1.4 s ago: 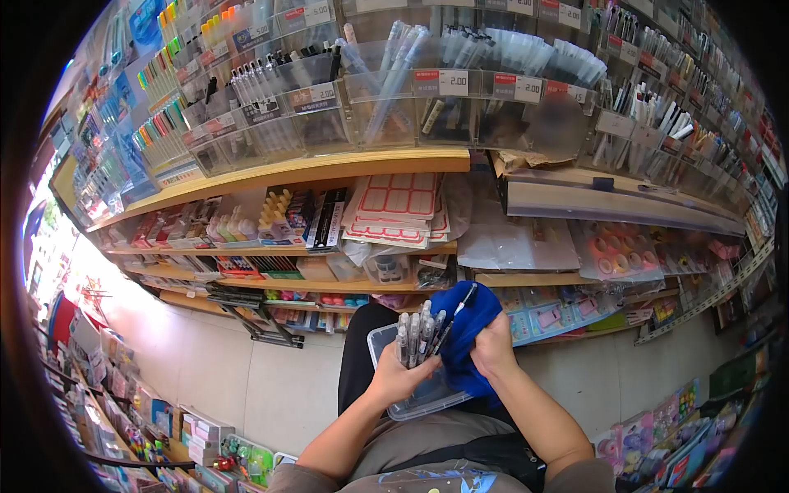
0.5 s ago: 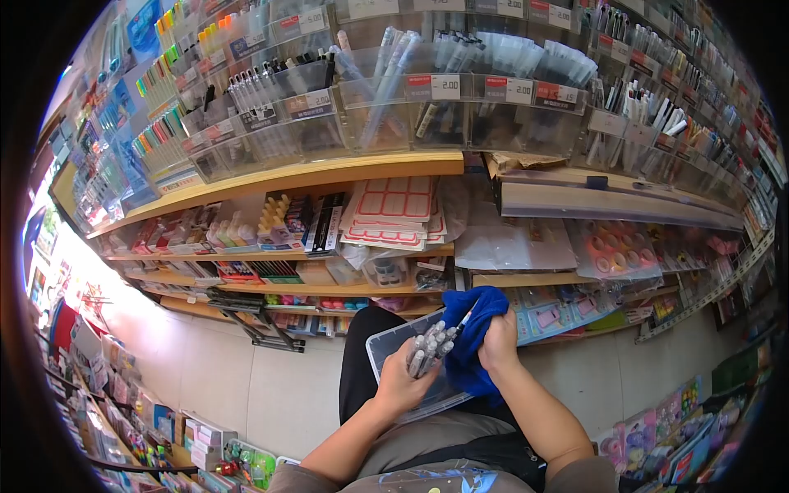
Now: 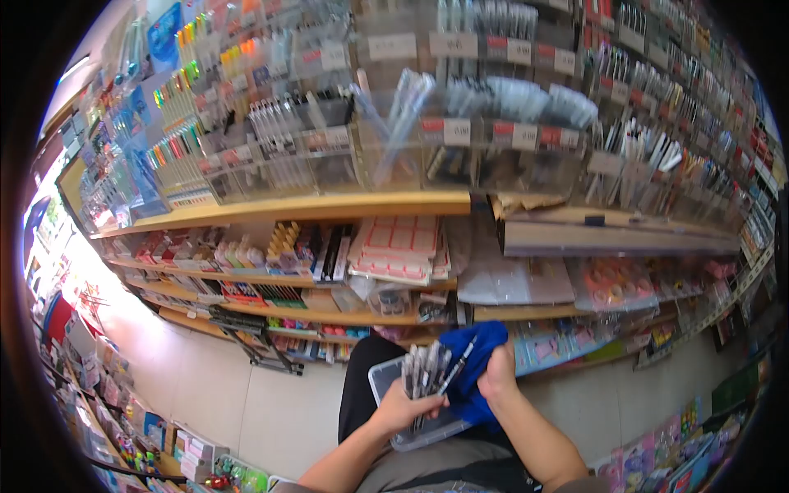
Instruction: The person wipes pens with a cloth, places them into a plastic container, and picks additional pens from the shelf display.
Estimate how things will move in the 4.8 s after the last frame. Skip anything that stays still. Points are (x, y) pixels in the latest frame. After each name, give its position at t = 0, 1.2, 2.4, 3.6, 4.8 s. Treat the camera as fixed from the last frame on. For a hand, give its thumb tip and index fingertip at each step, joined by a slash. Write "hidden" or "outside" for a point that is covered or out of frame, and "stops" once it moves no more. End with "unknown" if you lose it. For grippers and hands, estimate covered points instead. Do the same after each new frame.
blue cloth: (473, 362) (451, 372) (431, 389) (429, 397) (460, 366)
bunch of clear pens: (423, 375) (404, 372) (359, 338) (338, 337) (424, 358)
clear gel pen: (459, 365) (453, 347) hidden (395, 362) hidden
left hand: (443, 397)/(441, 398) (429, 390)/(430, 383) (386, 351)/(383, 344) (361, 331)/(362, 330) (436, 388)/(434, 372)
right hand: (485, 333)/(473, 331) (450, 351)/(437, 359) (444, 383)/(436, 382) (421, 384)/(417, 385) (464, 337)/(457, 336)

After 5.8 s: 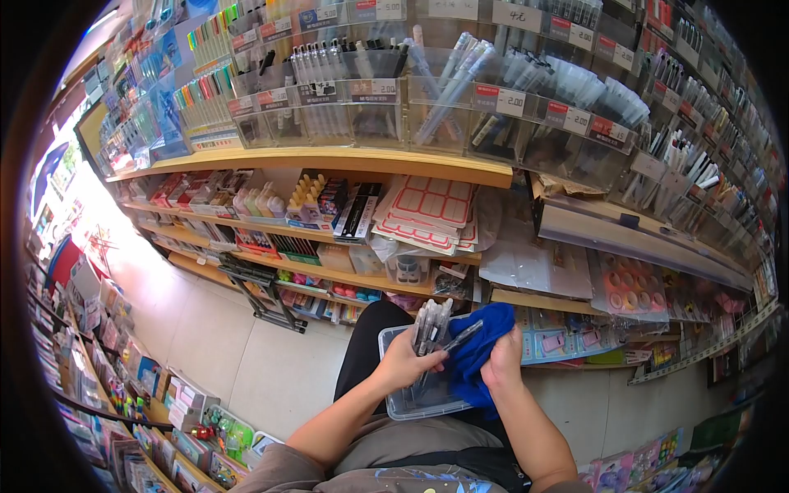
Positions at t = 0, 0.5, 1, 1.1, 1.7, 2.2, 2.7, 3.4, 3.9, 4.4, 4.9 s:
blue cloth: (478, 348) (467, 344) (463, 343) (471, 344) (445, 359) (438, 362) (468, 350) (476, 346) (480, 343) (482, 341) (472, 341)
bunch of clear pens: (429, 332) (432, 329) (420, 331) (426, 332) (397, 310) (379, 301) (369, 289) (433, 326) (422, 324) (433, 331) (429, 338)
clear gel pen: (461, 336) (473, 318) (462, 320) (463, 330) (428, 332) (413, 324) (409, 349) hidden hidden hidden hidden
clear gel pen: hidden hidden hidden hidden hidden hidden hidden (459, 339) (467, 332) (467, 341) (471, 319)
left hand: (445, 355)/(441, 345) (444, 345)/(436, 330) (445, 350)/(445, 348) (448, 353)/(446, 349) (425, 321)/(426, 320) (411, 314)/(402, 307) (402, 311)/(398, 306) (447, 349)/(446, 344) (441, 346)/(437, 341) (455, 355)/(446, 347) (444, 348)/(447, 347)
right hand: (497, 315)/(484, 313) (458, 334)/(459, 322) (460, 329)/(455, 330) (472, 321)/(470, 320) (435, 349)/(427, 344) (430, 352)/(420, 353) (472, 322)/(465, 320) (482, 320)/(478, 319) (505, 306)/(493, 303) (501, 308)/(488, 309) (478, 318)/(466, 314)

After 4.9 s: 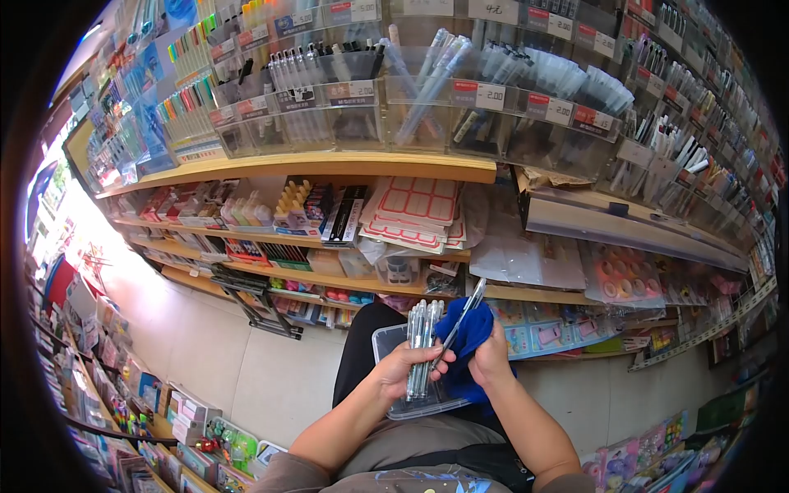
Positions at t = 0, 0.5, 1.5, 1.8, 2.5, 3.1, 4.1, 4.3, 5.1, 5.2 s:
blue cloth: (465, 339) (472, 338) (474, 341) (459, 343) (435, 354) (430, 356) (465, 341) stops
bunch of clear pens: (422, 338) (425, 335) (424, 337) (417, 329) (392, 299) (339, 292) (433, 334) (429, 330) stops
clear gel pen: (462, 317) (468, 326) (471, 323) (475, 308) (421, 317) (392, 314) hidden hidden hidden hidden
clear gel pen: hidden hidden hidden hidden hidden hidden hidden (450, 339) (472, 308) (473, 313)
left hand: (438, 348)/(441, 346) (452, 357)/(445, 351) (449, 358)/(444, 352) (448, 350)/(441, 347) (425, 314)/(418, 315) (369, 291)/(366, 285) (446, 359)/(445, 351) (444, 354)/(443, 356) (448, 348)/(442, 346) (451, 352)/(442, 346)
right hand: (469, 316)/(457, 312) (478, 310)/(472, 307) (486, 308)/(475, 304) (452, 329)/(448, 327) (430, 347)/(422, 339) (420, 353)/(414, 352) (458, 321)/(457, 314) (467, 320)/(467, 316) (456, 322)/(454, 323) (469, 313)/(463, 316)

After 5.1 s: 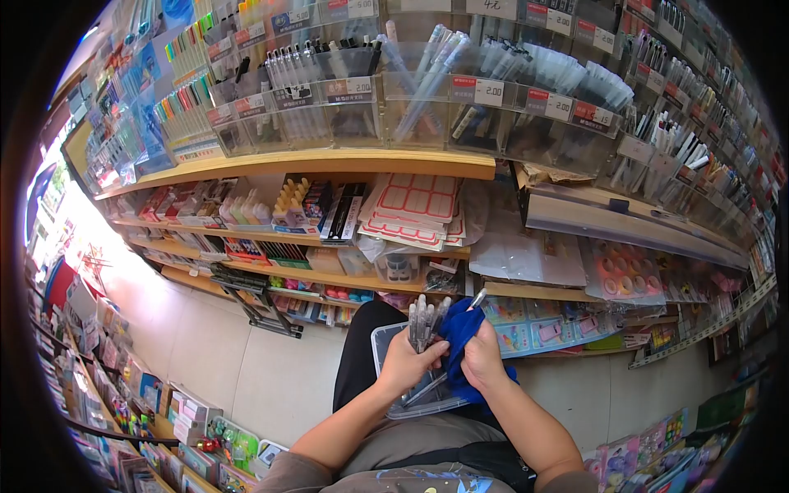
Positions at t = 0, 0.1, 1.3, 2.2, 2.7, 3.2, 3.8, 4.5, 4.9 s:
blue cloth: (460, 336) (465, 335) (428, 355) (465, 340) (477, 338) (463, 338) (451, 340) (431, 357) (435, 354)
bunch of clear pens: (422, 325) (425, 328) (357, 286) (433, 334) (416, 329) (421, 329) (396, 308) (363, 288) (381, 299)
clear gel pen: (472, 306) (473, 310) (399, 311) hidden hidden hidden hidden hidden hidden
clear gel pen: hidden hidden hidden hidden (461, 328) (462, 322) (454, 305) (402, 310) (416, 321)
left hand: (448, 346)/(443, 344) (451, 350)/(442, 344) (392, 291)/(395, 293) (446, 354)/(444, 348) (439, 347)/(437, 344) (444, 343)/(445, 345) (421, 316)/(421, 319) (389, 286)/(399, 288) (410, 306)/(417, 304)
right hand: (456, 320)/(454, 320) (469, 310)/(463, 313) (420, 349)/(413, 349) (461, 320)/(455, 319) (496, 301)/(480, 301) (471, 308)/(458, 315) (456, 317)/(442, 328) (425, 349)/(416, 354) (428, 343)/(417, 346)

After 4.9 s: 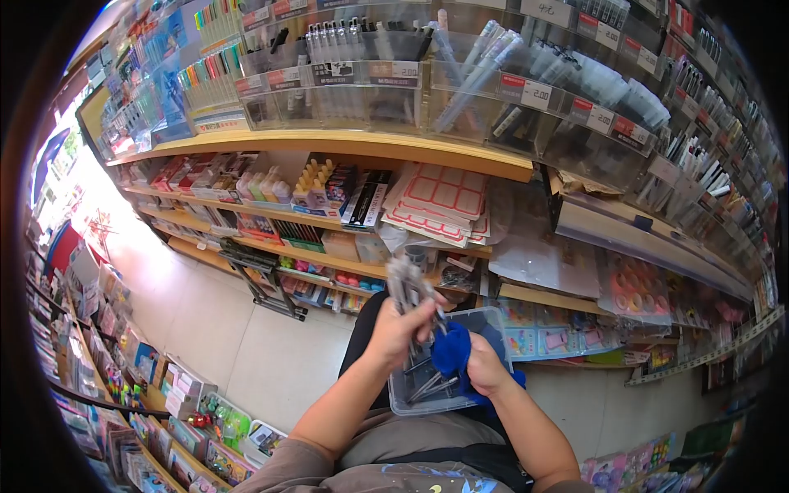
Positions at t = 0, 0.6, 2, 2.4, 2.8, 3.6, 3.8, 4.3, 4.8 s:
blue cloth: (451, 351) (484, 340) (470, 339) (484, 332) (462, 339) (452, 352) (449, 353) (480, 336) (489, 341)
bunch of clear pens: (404, 291) (452, 327) (436, 315) (453, 327) (418, 296) (373, 281) (372, 283) (443, 315) (440, 322)
clear gel pen: hidden hidden (481, 302) (493, 308) (472, 303) (422, 311) (425, 314) hidden hidden
left hand: (433, 301)/(440, 300) (464, 352)/(464, 350) (458, 334)/(457, 340) (472, 347)/(467, 348) (443, 309)/(440, 311) (397, 279)/(406, 284) (394, 282)/(403, 285) (456, 338)/(447, 341) (456, 340)/(456, 338)
right hand: (445, 340)/(434, 342) (488, 312)/(479, 312) (463, 324)/(452, 327) (491, 307)/(476, 315) (458, 327)/(447, 324) (446, 342)/(435, 340) (445, 347)/(434, 339) (488, 309)/(478, 307) (516, 306)/(504, 306)

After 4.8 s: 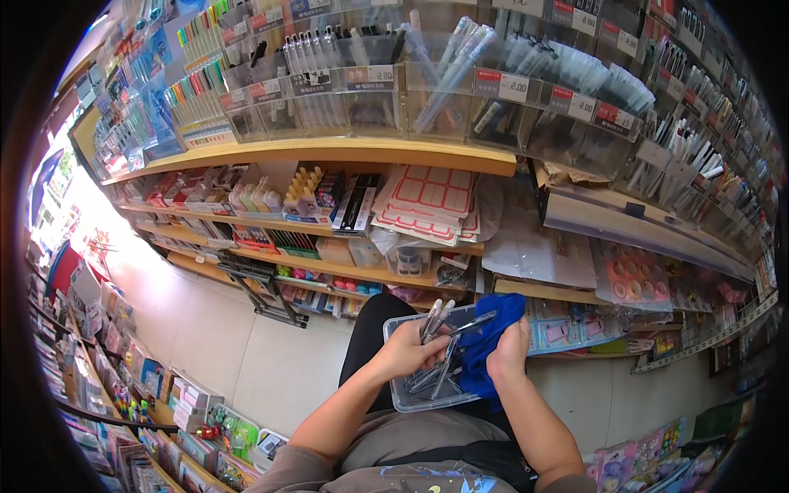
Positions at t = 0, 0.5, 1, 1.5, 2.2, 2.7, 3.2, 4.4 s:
blue cloth: (485, 338) (477, 333) (482, 331) (446, 344) (476, 343) (480, 335) (481, 332) (438, 353)
bunch of clear pens: (434, 322) (432, 336) (438, 327) (422, 302) (383, 282) (453, 334) (439, 324) (349, 282)
clear gel pen: (471, 324) (475, 314) (480, 316) (437, 307) (418, 331) hidden hidden hidden
clear gel pen: hidden hidden hidden hidden hidden hidden (476, 317) (391, 301)
clear gel pen: hidden hidden hidden hidden hidden hidden (439, 324) (349, 282)
left hand: (450, 339)/(451, 337) (450, 337)/(460, 345) (459, 337)/(459, 341) (443, 306)/(443, 303) (408, 293)/(411, 297) (465, 349)/(461, 349) (459, 334)/(460, 345) (360, 265)/(378, 258)
right hand: (509, 301)/(497, 302) (475, 312)/(467, 313) (485, 305)/(474, 310) (437, 337)/(427, 329) (488, 305)/(474, 317) (480, 310)/(472, 314) (493, 307)/(473, 308) (429, 348)/(419, 352)

